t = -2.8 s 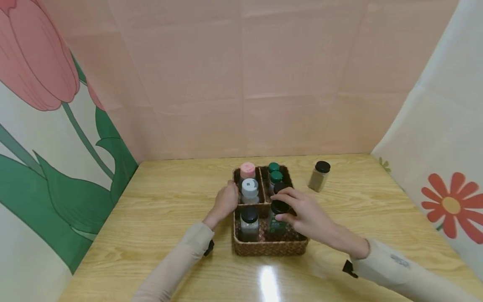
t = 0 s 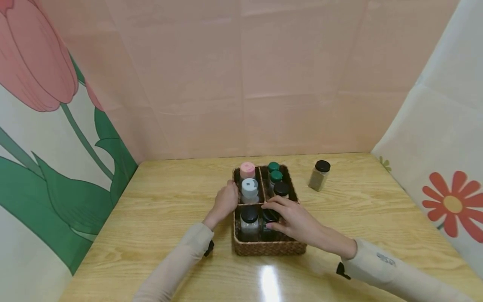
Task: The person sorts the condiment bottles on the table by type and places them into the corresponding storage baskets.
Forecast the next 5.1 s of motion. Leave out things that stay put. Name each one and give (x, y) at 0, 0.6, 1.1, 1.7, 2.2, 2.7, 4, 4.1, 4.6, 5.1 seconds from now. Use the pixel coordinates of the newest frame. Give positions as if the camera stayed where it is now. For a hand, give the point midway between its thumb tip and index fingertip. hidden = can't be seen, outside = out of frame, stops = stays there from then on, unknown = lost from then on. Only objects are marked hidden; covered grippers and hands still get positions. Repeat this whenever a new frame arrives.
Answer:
right hand: (276, 216) (277, 215) (279, 213) (293, 197) (299, 191) (305, 183) (326, 165) (326, 164) (329, 164) (330, 167)

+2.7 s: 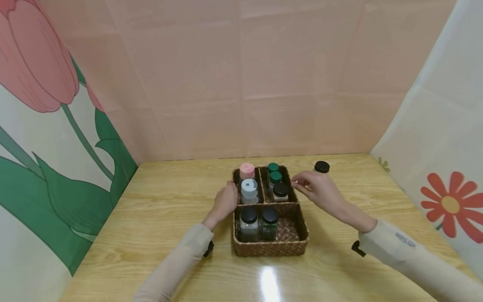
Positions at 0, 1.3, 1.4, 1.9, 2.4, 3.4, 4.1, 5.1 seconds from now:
black-lidded jar of tan powder: (321, 169) (321, 169) (321, 169) (321, 169) (317, 176) stops
right hand: (304, 184) (325, 166) (326, 165) (329, 164) (329, 168) stops

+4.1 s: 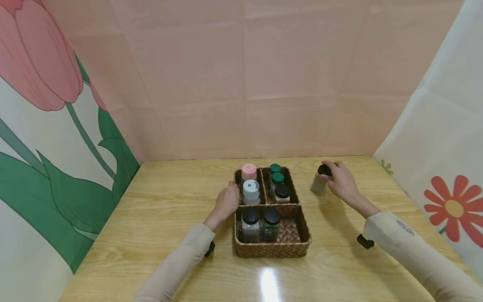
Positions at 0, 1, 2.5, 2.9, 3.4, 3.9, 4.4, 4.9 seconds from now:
black-lidded jar of tan powder: (321, 179) (320, 180) (321, 182) (321, 182) (322, 183) (321, 184) (319, 187) (317, 191)
right hand: (335, 168) (335, 169) (334, 171) (335, 171) (335, 171) (334, 172) (333, 176) (331, 179)

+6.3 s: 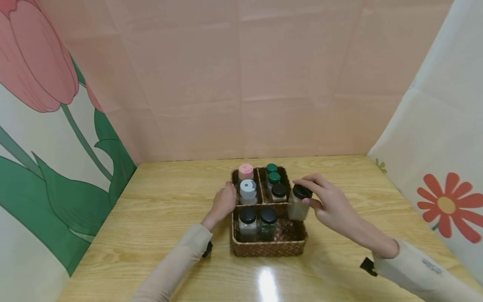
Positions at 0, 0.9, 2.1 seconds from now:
black-lidded jar of tan powder: (299, 203) (291, 211) (289, 223)
right hand: (311, 190) (303, 198) (298, 209)

